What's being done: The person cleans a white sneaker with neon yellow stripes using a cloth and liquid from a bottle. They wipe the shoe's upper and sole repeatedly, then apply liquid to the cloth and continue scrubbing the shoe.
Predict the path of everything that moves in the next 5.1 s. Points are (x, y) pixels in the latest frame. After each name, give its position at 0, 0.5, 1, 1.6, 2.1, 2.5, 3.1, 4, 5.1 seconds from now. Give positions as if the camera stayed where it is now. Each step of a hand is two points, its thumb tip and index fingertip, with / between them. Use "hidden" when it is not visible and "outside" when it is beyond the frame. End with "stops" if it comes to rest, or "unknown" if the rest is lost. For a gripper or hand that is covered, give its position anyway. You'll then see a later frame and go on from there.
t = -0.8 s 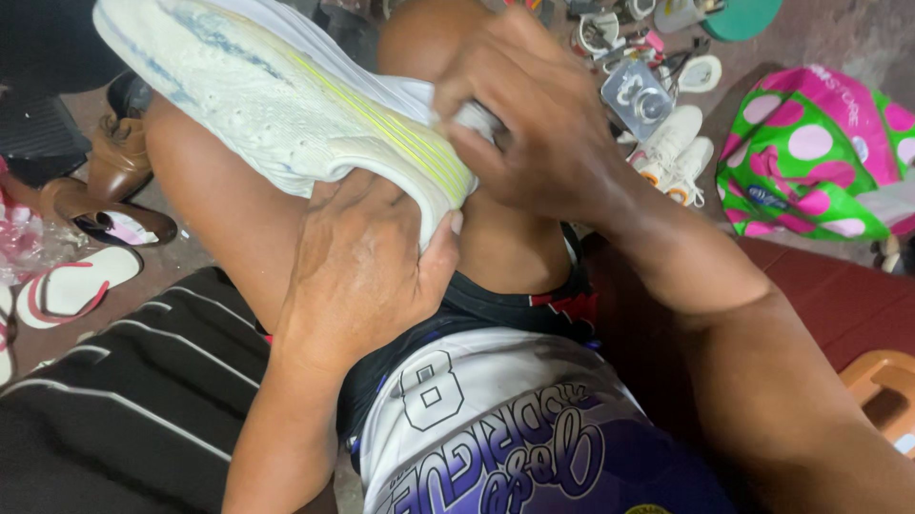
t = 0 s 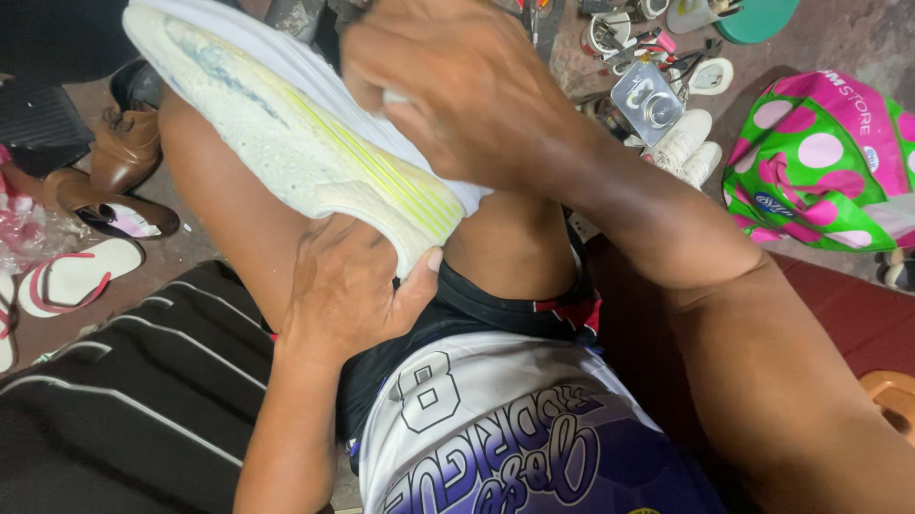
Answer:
white sneaker with neon yellow stripes: (307, 126) (326, 127) (356, 124) (364, 123) (365, 116) (367, 115) (291, 156) (271, 176) (289, 167)
small white cleaning cloth: (397, 100) (524, 149) (536, 162) (458, 153) (464, 172) (447, 191) (453, 189) (353, 157) hidden
left hand: (433, 257)/(429, 230) (417, 239)/(424, 206) (314, 125)/(350, 139) (310, 94)/(346, 128) (305, 75)/(338, 108) (330, 94)/(334, 102) (418, 280)/(407, 263) (390, 268)/(401, 254) (398, 253)/(393, 274)
right hand: (401, 105)/(401, 103) (515, 162)/(524, 163) (516, 182)/(539, 179) (436, 138)/(442, 129) (447, 167)/(462, 163) (441, 181)/(451, 180) (442, 194)/(434, 184) (347, 176)/(345, 162) (328, 179)/(320, 177)

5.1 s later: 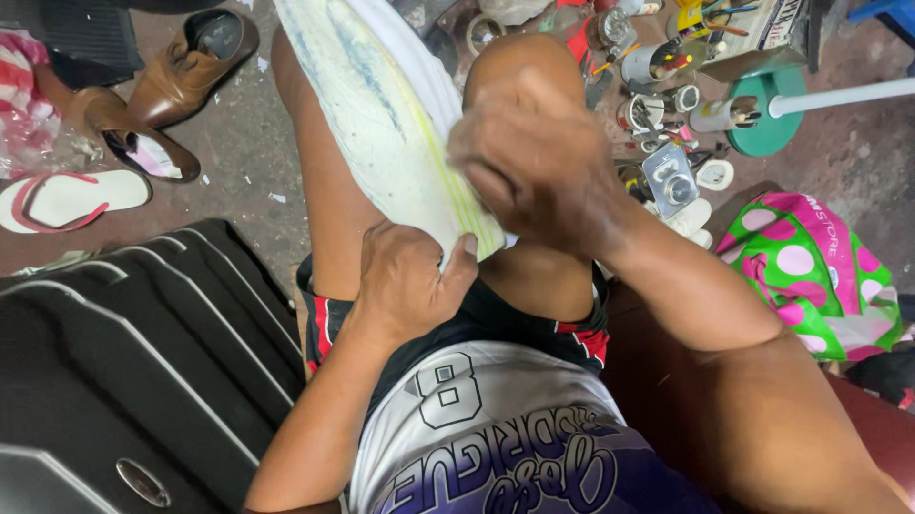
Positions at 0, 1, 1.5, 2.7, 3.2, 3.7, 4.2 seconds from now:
white sneaker with neon yellow stripes: (389, 121) (352, 111) (350, 108) (357, 106) (373, 122) (402, 140) (439, 164)
small white cleaning cloth: hidden (467, 117) (471, 125) (462, 110) (543, 107) hidden hidden
left hand: (470, 241)/(452, 259) (479, 227)/(453, 247) (476, 228)/(450, 253) (478, 236)/(459, 247) (458, 241)/(435, 255) (428, 244)/(424, 250) (414, 107)/(431, 154)
right hand: (450, 149)/(453, 146) (441, 116)/(459, 95) (448, 129)/(457, 111) (438, 102)/(446, 52) (535, 60)/(545, 39) (510, 156)/(443, 151) (493, 152)/(423, 168)

